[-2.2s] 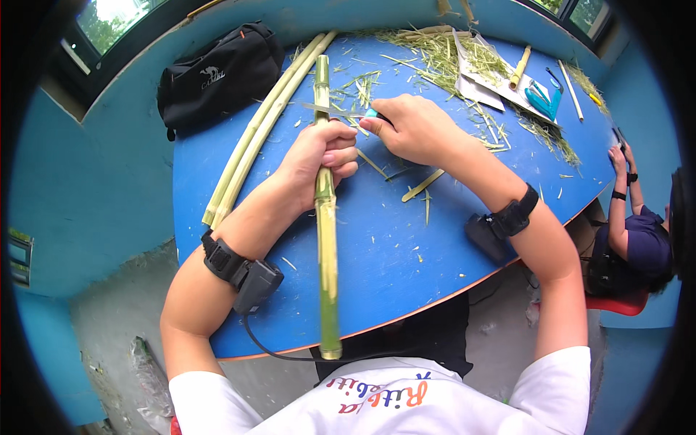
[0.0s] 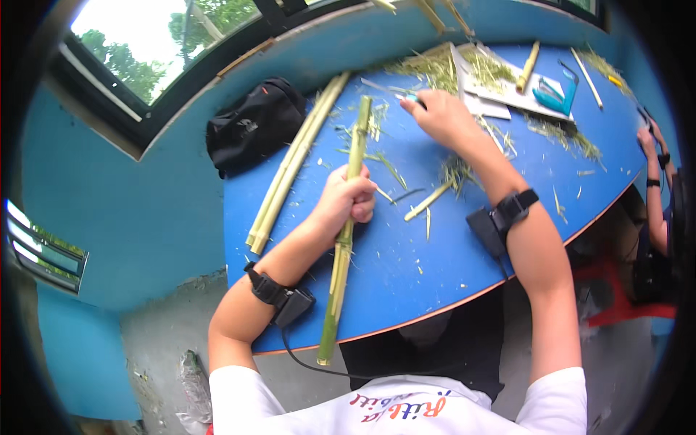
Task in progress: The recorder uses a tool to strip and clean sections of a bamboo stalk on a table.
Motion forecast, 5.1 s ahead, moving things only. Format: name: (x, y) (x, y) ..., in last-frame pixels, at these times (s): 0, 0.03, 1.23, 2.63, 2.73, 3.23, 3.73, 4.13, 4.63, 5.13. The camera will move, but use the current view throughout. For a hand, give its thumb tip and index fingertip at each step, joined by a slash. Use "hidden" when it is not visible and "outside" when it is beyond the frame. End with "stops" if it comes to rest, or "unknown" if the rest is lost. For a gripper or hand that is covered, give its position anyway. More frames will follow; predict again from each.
partly peeled green bamboo stalk: (346, 228) (347, 229) (373, 228) (373, 228) (373, 228) (373, 228) (388, 232) (388, 230) (387, 220) (382, 219)
knife with teal handle: (407, 97) (408, 100) (406, 151) (409, 150) (409, 149) (413, 150) (424, 153) (424, 150) (433, 145) (425, 141)
left hand: (377, 187)/(361, 183) (379, 188)/(363, 185) (273, 86)/(260, 79) (288, 88)/(254, 80) (294, 91)/(265, 80) (386, 155)/(373, 164) (422, 195)/(398, 198) (417, 192)/(397, 194) (414, 181)/(400, 193) (407, 180)/(394, 186)
right hand: (402, 100)/(421, 107) (401, 104)/(421, 111) (406, 158)/(423, 160) (408, 157)/(423, 158) (409, 156)/(424, 158) (412, 157)/(427, 157) (423, 159)/(435, 157) (423, 158)/(436, 155) (433, 149)/(449, 159) (425, 148)/(439, 149)

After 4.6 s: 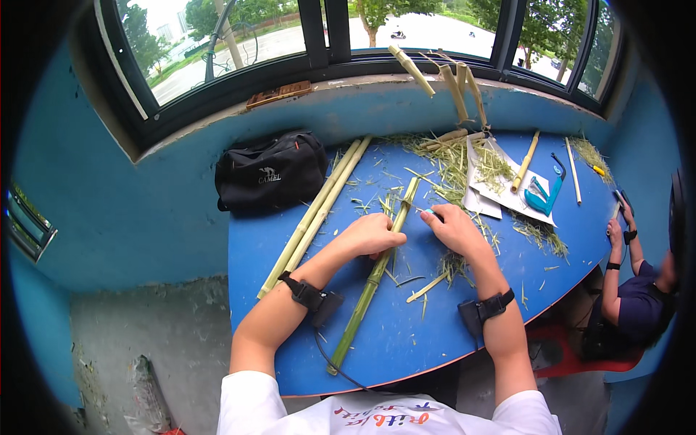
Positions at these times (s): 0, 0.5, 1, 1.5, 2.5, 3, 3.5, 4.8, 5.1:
partly peeled green bamboo stalk: (374, 276) (369, 274) (373, 272) (364, 260) (366, 252) (371, 252) (368, 249) (382, 258) (381, 258)
knife with teal handle: (425, 211) (418, 205) (431, 191) (420, 191) (409, 185) (412, 183) (404, 196) (419, 181) (417, 182)
left hand: (403, 242)/(386, 249) (396, 239)/(381, 242) (404, 239)/(398, 247) (401, 213)/(391, 223) (395, 204)/(387, 211) (396, 208)/(390, 215) (394, 203)/(387, 209) (406, 212)/(399, 217) (404, 196)/(398, 214)
right hand: (425, 216)/(436, 225) (417, 212)/(429, 213) (429, 195)/(437, 206) (418, 196)/(428, 203) (406, 192)/(419, 195) (407, 190)/(421, 190) (402, 204)/(409, 198) (416, 189)/(431, 189) (416, 188)/(429, 193)

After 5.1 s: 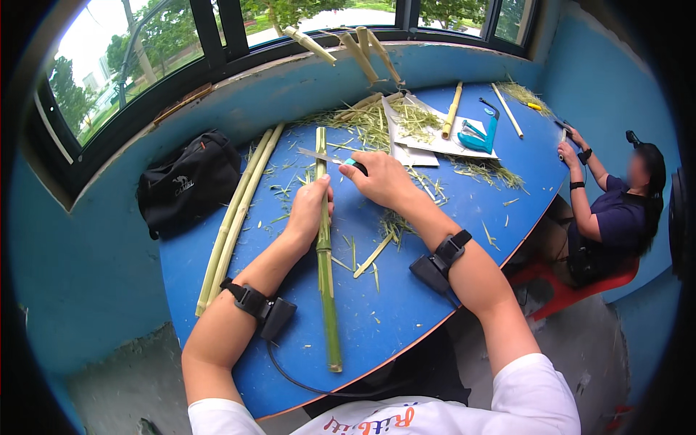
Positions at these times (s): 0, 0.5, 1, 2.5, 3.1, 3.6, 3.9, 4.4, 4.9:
partly peeled green bamboo stalk: (324, 248) (321, 244) (316, 252) (315, 255) (309, 256) (302, 258) (305, 260) (309, 263) (314, 263)
knife with teal handle: (345, 163) (363, 144) (353, 163) (347, 162) (361, 145) (348, 158) (351, 152) (365, 116) (351, 156)
left hand: (333, 180)/(332, 200) (336, 176)/(333, 193) (339, 191)/(334, 200) (334, 196)/(329, 202) (337, 186)/(335, 183) (331, 178)/(322, 188) (341, 186)/(327, 197) (356, 198)/(341, 208) (343, 188)/(331, 196)
right hand: (344, 169)/(360, 171) (355, 151)/(370, 162) (348, 178)/(370, 173) (360, 167)/(363, 167) (351, 154)/(371, 155) (343, 166)/(357, 166) (345, 160)/(362, 161) (360, 126)/(379, 144) (343, 162)/(373, 171)

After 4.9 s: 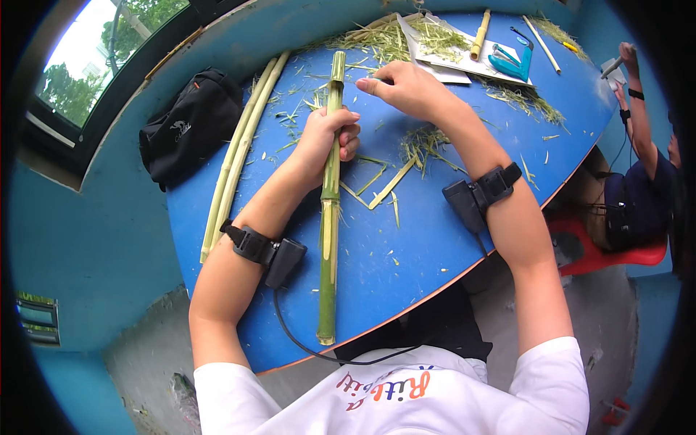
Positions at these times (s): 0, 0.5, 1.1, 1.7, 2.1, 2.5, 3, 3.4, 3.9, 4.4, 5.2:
partly peeled green bamboo stalk: (331, 196) (330, 197) (317, 198) (306, 197) (302, 194) (309, 193) (326, 200) (322, 197) (332, 202) (324, 204) (321, 197)
knife with teal handle: (368, 80) (378, 69) (361, 85) (349, 89) (341, 84) (354, 86) (375, 54) (374, 67) (364, 83) (365, 84) (378, 54)
left hand: (360, 114)/(346, 123) (369, 123)/(356, 132) (349, 108)/(338, 123) (332, 107)/(319, 124) (326, 103)/(326, 118) (332, 98)/(330, 108) (369, 129)/(355, 120) (361, 117)/(350, 114) (365, 125)/(351, 117) (362, 126)/(351, 120) (361, 144)/(352, 133)
right hand: (359, 86)/(394, 96) (372, 60)/(395, 76) (353, 89)/(378, 94) (341, 95)/(362, 97) (338, 91)/(356, 89) (348, 84)/(374, 94) (364, 66)/(388, 76) (362, 72)/(387, 83) (357, 85)/(377, 83) (353, 88)/(381, 93) (361, 61)/(381, 68)

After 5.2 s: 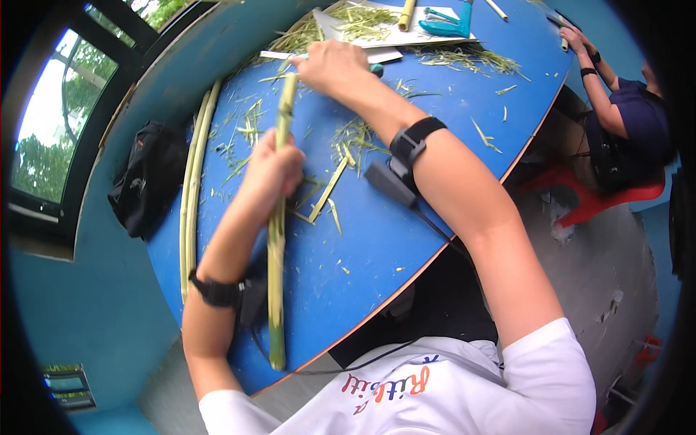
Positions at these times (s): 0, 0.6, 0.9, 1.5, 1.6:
partly peeled green bamboo stalk: (276, 217) (295, 222) (293, 225) stops
knife with teal handle: (304, 58) (299, 93) stops
left hand: (301, 155)/(290, 148) (281, 122)/(296, 131) (285, 121)/(294, 131) (276, 123)/(290, 131) (277, 123)/(290, 132)
right hand: (287, 70)/(312, 70) (288, 95)/(322, 95) (290, 105)/(328, 104) (288, 100)/(312, 90) (288, 100)/(312, 91)

